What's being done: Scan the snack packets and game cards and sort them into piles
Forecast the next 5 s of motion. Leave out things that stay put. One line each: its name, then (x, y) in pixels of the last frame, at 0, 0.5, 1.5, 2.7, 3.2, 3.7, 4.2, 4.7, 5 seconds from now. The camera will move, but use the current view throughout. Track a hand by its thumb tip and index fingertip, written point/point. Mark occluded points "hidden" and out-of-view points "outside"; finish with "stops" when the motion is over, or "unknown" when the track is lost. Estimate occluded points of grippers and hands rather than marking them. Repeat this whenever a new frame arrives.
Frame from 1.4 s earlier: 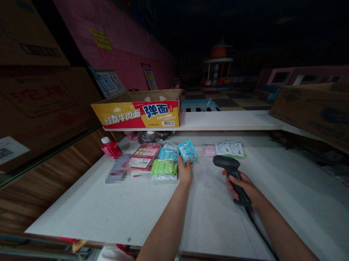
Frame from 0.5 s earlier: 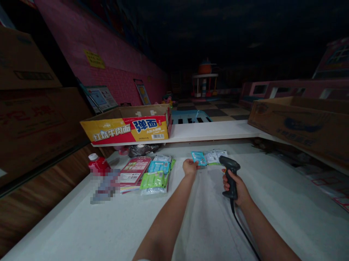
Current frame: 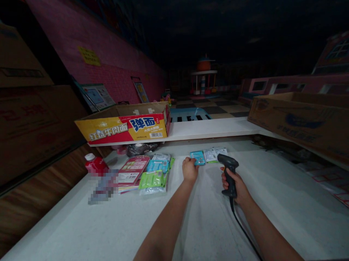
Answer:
black handheld barcode scanner: (230, 173) (230, 172) (230, 176) (227, 173) (219, 182) (220, 182) (220, 183) (230, 173) (229, 174)
green snack packet: (153, 180) (153, 180) (157, 182) (185, 166) (181, 163) (181, 164) (180, 164) (184, 165) (189, 161)
left hand: (197, 166)/(196, 160) (192, 168)/(192, 162) (158, 183)/(147, 174) (189, 170)/(182, 163) (181, 167)/(177, 162) (180, 169)/(179, 164) (181, 167)/(178, 163) (182, 166)/(179, 167) (188, 162)/(184, 160)
right hand: (226, 169)/(222, 169) (225, 170)/(222, 170) (225, 174)/(223, 173) (222, 172)/(219, 171) (214, 184)/(210, 180) (216, 185)/(214, 184) (216, 186)/(214, 184) (227, 170)/(222, 171) (227, 170)/(222, 171)

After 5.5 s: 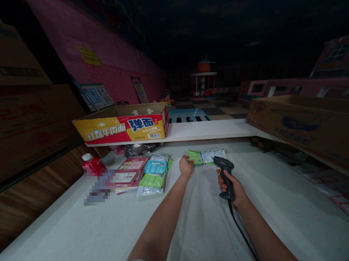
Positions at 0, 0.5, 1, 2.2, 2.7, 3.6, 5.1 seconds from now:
black handheld barcode scanner: (226, 175) (226, 176) (224, 178) (220, 178) (216, 184) (228, 175) (227, 177)
blue snack packet: (156, 167) (156, 167) (158, 169) (180, 166) (178, 165) (180, 167) (194, 159)
left hand: (193, 161)/(190, 158) (181, 161)/(181, 158) (157, 171)/(147, 169) (180, 167)/(180, 168) (178, 167)/(178, 169) (179, 167)/(177, 167) (159, 171)/(160, 170)
right hand: (223, 170)/(219, 172) (222, 172)/(219, 173) (221, 175)/(218, 176) (217, 177)/(213, 177) (211, 187)/(209, 186) (225, 172)/(221, 173) (224, 174)/(220, 174)

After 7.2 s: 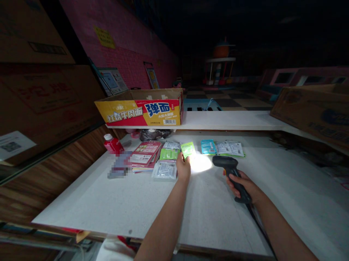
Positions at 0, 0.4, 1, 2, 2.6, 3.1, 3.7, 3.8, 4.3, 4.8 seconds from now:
black handheld barcode scanner: (231, 173) (233, 172) (246, 165) stops
green snack packet: (189, 152) (189, 152) (196, 151) (213, 152) (209, 147) (206, 146) (211, 145) stops
left hand: (188, 158)/(188, 155) (189, 157)/(187, 153) (195, 152)/(191, 154) (209, 157)/(205, 149) (212, 158)/(201, 145) (210, 157)/(200, 148) (207, 153)/(204, 143) (209, 153)/(206, 142) (202, 150)/(199, 142) (175, 146)/(168, 144)
right hand: (228, 175)/(225, 175) (230, 172)/(226, 172) (243, 162)/(237, 162) (243, 160)/(236, 161) (242, 160)/(235, 161) (242, 160)/(235, 161) (242, 160)/(236, 161) (242, 160)/(236, 161) (241, 161)/(236, 161) (241, 162)/(236, 162)

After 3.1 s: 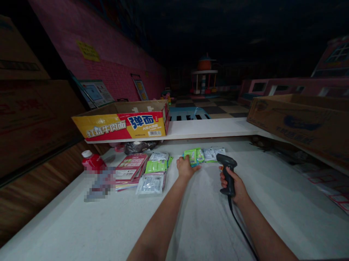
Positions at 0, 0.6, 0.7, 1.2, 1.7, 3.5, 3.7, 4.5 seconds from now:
black handheld barcode scanner: (228, 171) (228, 171) (228, 171) (228, 172) (228, 173) (220, 178) (220, 177) (232, 171)
white snack packet: (159, 157) (159, 157) (159, 157) (159, 157) (163, 158) hidden (179, 164) (185, 159)
left hand: (198, 166)/(188, 157) (195, 163)/(192, 152) (197, 162)/(194, 152) (189, 160)/(187, 152) (163, 158)/(156, 157) unknown
right hand: (225, 168)/(221, 168) (225, 167)/(221, 168) (225, 167)/(221, 168) (225, 168)/(221, 169) (225, 170)/(221, 170) (217, 178)/(213, 179) (218, 176)/(214, 177) (229, 167)/(225, 168)

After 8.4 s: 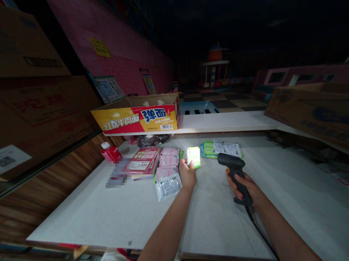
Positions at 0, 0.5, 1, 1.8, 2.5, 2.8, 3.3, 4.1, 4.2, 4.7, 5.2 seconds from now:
black handheld barcode scanner: (236, 173) (236, 174) (247, 170) (252, 165) (254, 165) (248, 168) (248, 172) (245, 169) (245, 169) (242, 169) (234, 173)
green snack packet: (194, 157) (191, 156) (192, 157) (222, 142) (224, 147) stops
white snack packet: (168, 186) (168, 186) (168, 186) (168, 186) (168, 186) (168, 186) (164, 189) (187, 166) (193, 163) (200, 156) (196, 153)
left hand: (191, 162)/(188, 162) (190, 161)/(187, 163) (191, 159)/(187, 159) (223, 143)/(218, 142) (219, 147)/(219, 149) (203, 155)/(204, 156) (174, 191)/(171, 176) (193, 166)/(188, 164) (197, 160)/(193, 160) (199, 160)/(195, 159) (192, 159)/(191, 158)
right hand: (234, 175)/(227, 174) (235, 174)/(228, 172) (245, 167)/(238, 166) (252, 162)/(246, 162) (253, 162)/(246, 161) (246, 165)/(239, 164) (245, 170)/(238, 168) (242, 168)/(236, 167) (242, 168)/(235, 166) (241, 168)/(233, 166) (230, 174)/(227, 172)

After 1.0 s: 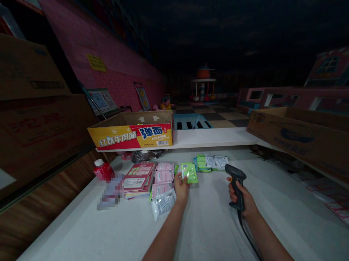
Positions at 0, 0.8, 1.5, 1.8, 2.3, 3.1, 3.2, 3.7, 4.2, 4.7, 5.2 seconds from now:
black handheld barcode scanner: (237, 183) (241, 179) (243, 178) (238, 181) (238, 185) (235, 183) (235, 183) (233, 182) (226, 187) (229, 186) (236, 181)
green snack packet: (189, 173) (215, 157) (216, 161) stops
white snack packet: (164, 204) (164, 204) (164, 204) (164, 204) (167, 206) (188, 184) (193, 181) (197, 173) (192, 171) stops
left hand: (187, 174)/(183, 174) (216, 157)/(211, 157) (212, 161)/(212, 163) (198, 170)/(199, 170) (171, 209)/(168, 192) (190, 181)/(185, 180) (193, 176)/(189, 175) (195, 175)/(190, 174) (188, 174)/(187, 173) unknown
right hand: (235, 181)/(230, 179) (240, 176)/(236, 176) (241, 175)/(236, 175) (236, 179)/(230, 177) (235, 183)/(229, 181) (233, 182)/(227, 180) (233, 181)/(227, 180) (231, 181)/(225, 179) (223, 187)/(220, 186) (225, 187)/(222, 185) (233, 179)/(229, 179)

